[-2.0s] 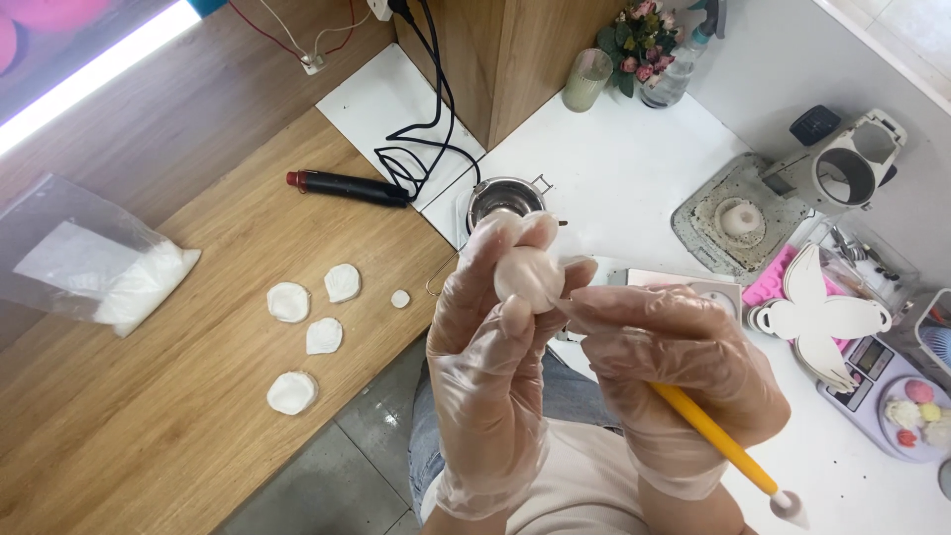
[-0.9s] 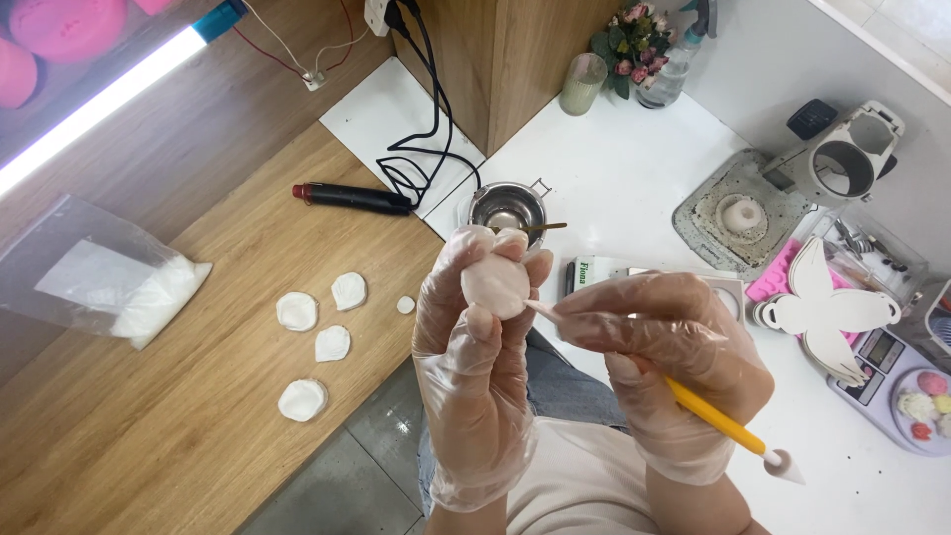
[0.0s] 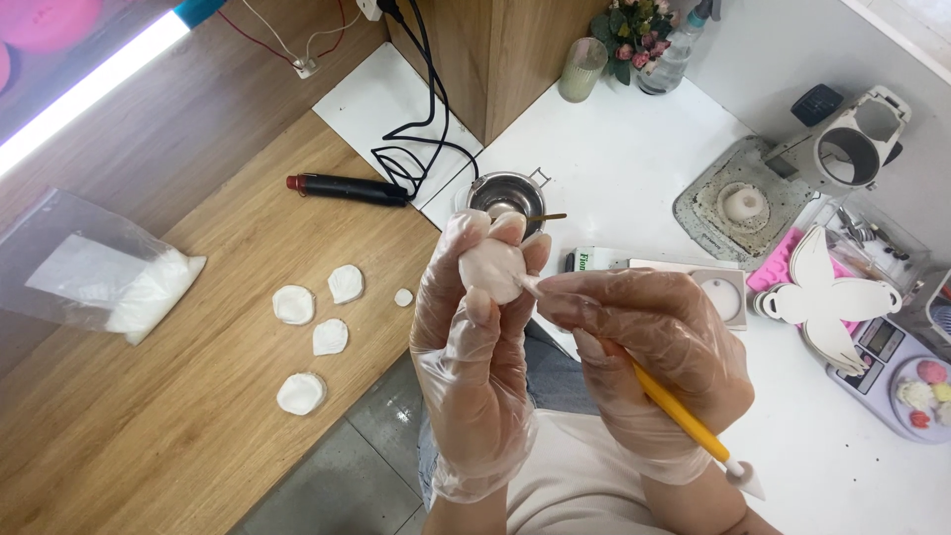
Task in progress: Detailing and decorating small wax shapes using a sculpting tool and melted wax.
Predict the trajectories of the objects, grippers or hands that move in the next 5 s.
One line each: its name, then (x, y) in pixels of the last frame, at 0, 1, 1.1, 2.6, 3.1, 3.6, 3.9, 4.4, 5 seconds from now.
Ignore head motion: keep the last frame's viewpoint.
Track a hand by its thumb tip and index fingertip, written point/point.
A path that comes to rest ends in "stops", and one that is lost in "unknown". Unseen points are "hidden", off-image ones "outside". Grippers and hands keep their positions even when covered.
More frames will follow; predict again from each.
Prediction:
small round white wax disc: (492, 270) (500, 265) (502, 263) (512, 245) (496, 219) (510, 237) stops
yellow sculpting tool with white tips: (654, 389) (639, 381) (639, 381) (651, 344) (587, 253) (567, 244) (566, 246) (568, 267) (562, 268)
left hand: (480, 295)/(471, 230) (480, 289)/(478, 223) (480, 285)/(480, 221) (478, 263)/(488, 201) (484, 226)/(486, 196) (496, 230)/(510, 227) (490, 231)/(501, 223) (515, 243)/(507, 225) (513, 245)/(507, 229)
right hand: (565, 327)/(574, 311) (555, 310)/(569, 297) (555, 308)/(570, 296) (565, 289)/(569, 268) (538, 221)/(535, 212) (540, 224)/(536, 216) (536, 223)/(533, 227) (540, 245)/(540, 239) (535, 246)/(534, 238)

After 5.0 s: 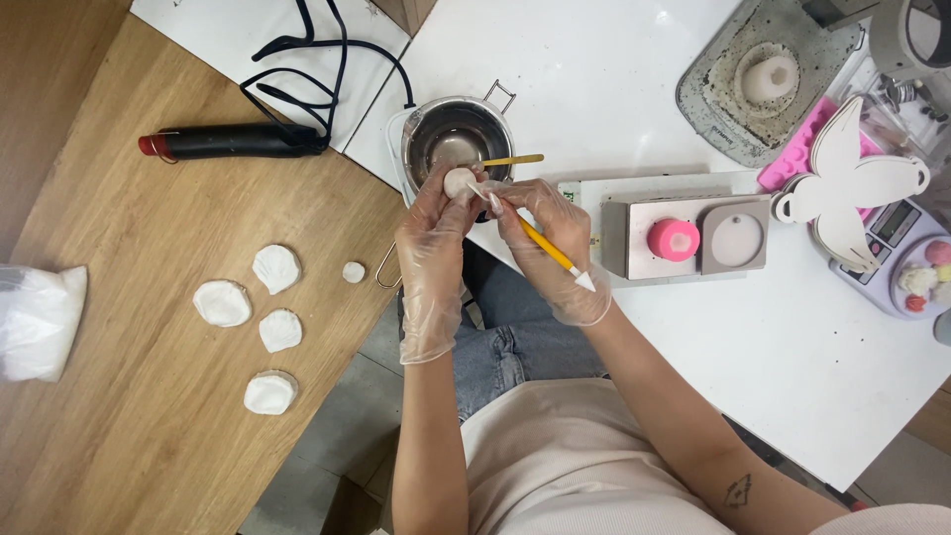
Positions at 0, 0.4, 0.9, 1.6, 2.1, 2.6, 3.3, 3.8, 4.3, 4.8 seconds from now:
yellow sculpting tool with white tips: (535, 236) (536, 231) (536, 230) (538, 232) (517, 249) (517, 244) (531, 223) (535, 209) stops
left hand: (463, 194)/(451, 161) (466, 192)/(455, 161) (470, 196)/(467, 182) (455, 187)/(438, 154) (460, 187)/(442, 161) (464, 188)/(449, 163) (460, 182)/(445, 156) (457, 185)/(441, 156) (455, 187)/(444, 159) (448, 192)/(442, 170)
right hand: (494, 205)/(492, 195) (496, 198)/(497, 191) (494, 198)/(493, 189) (498, 198)/(493, 191) (487, 207)/(486, 192) (487, 201)/(487, 184) (500, 182)/(497, 179) (500, 169)/(495, 167) (504, 175)/(494, 171) (501, 177)/(484, 178)

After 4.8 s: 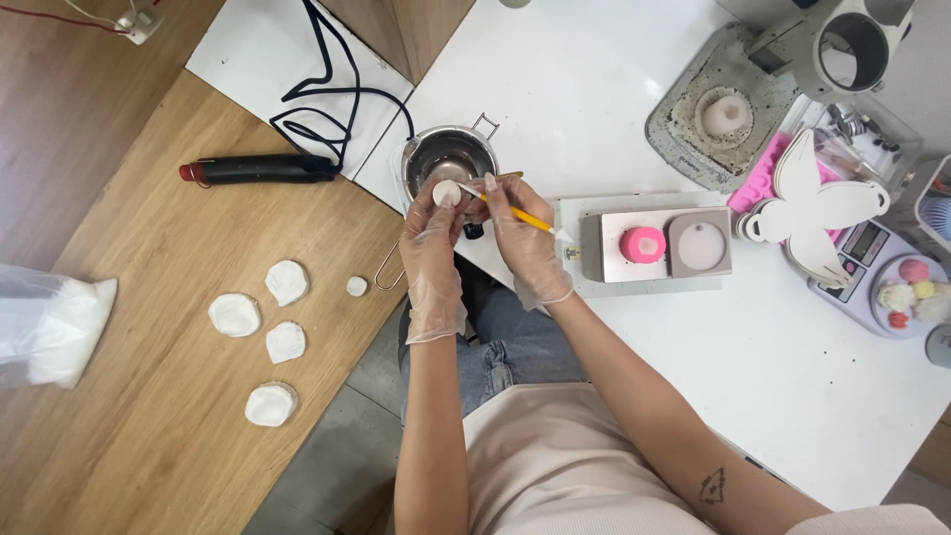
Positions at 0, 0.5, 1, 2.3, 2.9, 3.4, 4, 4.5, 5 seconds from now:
small round white wax disc: (446, 193) (435, 200) (440, 211) (444, 191) (439, 181) stops
yellow sculpting tool with white tips: (520, 214) (514, 233) (507, 252) (487, 221) (488, 210) (492, 212) (490, 219) (502, 208) (519, 214)
left hand: (447, 199)/(443, 181) (442, 210)/(434, 187) (445, 219)/(438, 201) (450, 196)/(445, 183) (446, 187)/(440, 173) (448, 186)/(443, 172) (444, 189)/(438, 175) (444, 183)/(440, 171) (442, 179)/(435, 155)
right hand: (492, 182)/(478, 185) (472, 206)/(463, 205) (462, 225)/(461, 219) (456, 191)/(456, 186) (456, 179)/(455, 175) (460, 176)/(460, 180) (457, 182)/(458, 182) (471, 172)/(466, 174) (489, 178)/(484, 181)

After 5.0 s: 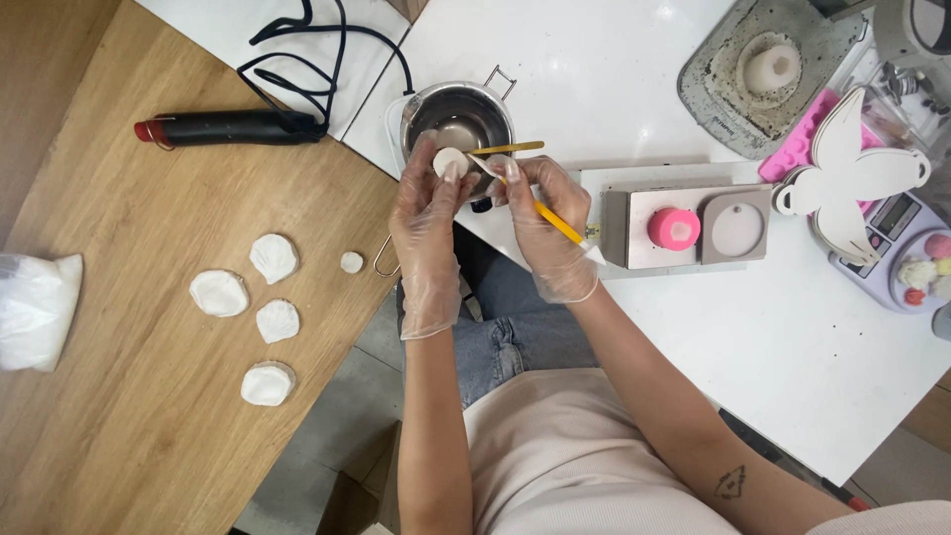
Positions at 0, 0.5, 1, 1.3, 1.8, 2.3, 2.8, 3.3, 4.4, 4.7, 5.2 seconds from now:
small round white wax disc: (450, 163) (475, 206) (490, 291) (478, 335) (465, 284) (451, 240) (448, 180) (439, 149) (438, 171) (361, 239) (330, 270)
yellow sculpting tool with white tips: (541, 210) (649, 233) (714, 437) outside hidden hidden outside (544, 257) (438, 466) outside (428, 527)
left hand: (453, 170)/(442, 140) (480, 229)/(459, 169) (482, 321)/(475, 233) (464, 382)/(464, 275) (445, 321)/(457, 246) (433, 269)/(450, 221) (440, 202)/(438, 171) (428, 166)/(435, 141) (422, 177)/(428, 151) (368, 246)/(357, 220) (340, 269)/(328, 262)
right hand: (507, 170)/(500, 171) (625, 166)/(607, 170) (686, 320)/(633, 300) (627, 435)/(588, 389) (572, 397)/(560, 380) (509, 318)/(499, 312) (492, 203)/(483, 203) (490, 155)/(472, 153) (512, 155)/(503, 159) (547, 146)/(531, 152) (532, 151)/(526, 147)

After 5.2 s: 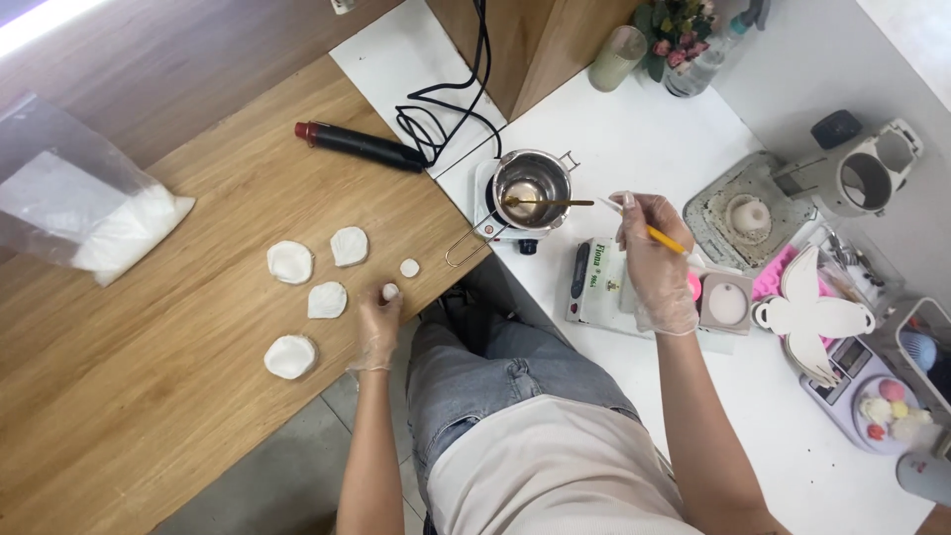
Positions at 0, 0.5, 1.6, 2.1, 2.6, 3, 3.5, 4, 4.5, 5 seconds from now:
small round white wax disc: (389, 291) (382, 288) hidden (564, 231) (518, 225) (517, 220) (523, 213) (444, 202) (429, 263) (423, 277)
yellow sculpting tool with white tips: (651, 232) (639, 189) (635, 214) (696, 134) stops
long gold spoon: (548, 202) (548, 202) (548, 202) (552, 204) (558, 203) (564, 195) (604, 183) (589, 198) (588, 187) (594, 191)
left hand: (399, 293)/(390, 285) (390, 288)/(377, 281) outside (582, 256)/(563, 203) (530, 238)/(515, 212) (526, 231)/(514, 208) (524, 228)/(519, 198) (447, 216)/(442, 187) (437, 275)/(414, 246) (433, 282)/(415, 273)
right hand: (627, 201)/(618, 204) (633, 193)/(639, 181) (609, 194)/(614, 190) (576, 194)/(596, 192) (579, 201)/(584, 206) (589, 195)/(589, 195) (629, 187)/(611, 186) (621, 192)/(603, 197) stops

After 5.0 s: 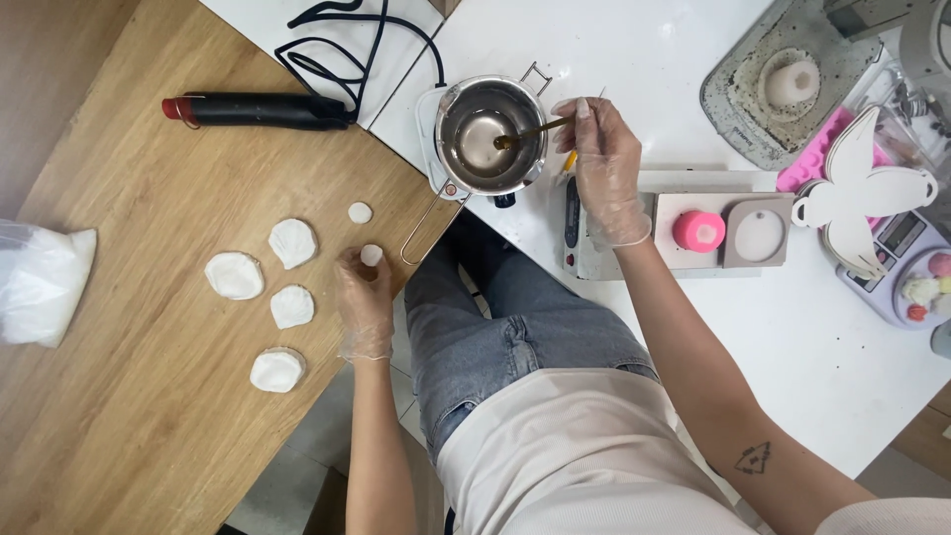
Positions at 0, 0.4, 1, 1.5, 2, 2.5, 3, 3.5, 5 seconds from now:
small round white wax disc: (371, 254) (364, 259) (395, 226) (449, 192) (461, 177) (458, 172) stops
long gold spoon: (539, 129) (575, 134) (642, 166) (673, 162) (633, 153) (632, 149) (618, 145) (595, 139) (609, 138)
left hand: (385, 257)/(362, 252) (375, 254)/(362, 257) (411, 236)/(387, 215) (462, 206)/(443, 175) (474, 188)/(461, 155) (475, 182)/(453, 156) (465, 184)/(446, 150) stops

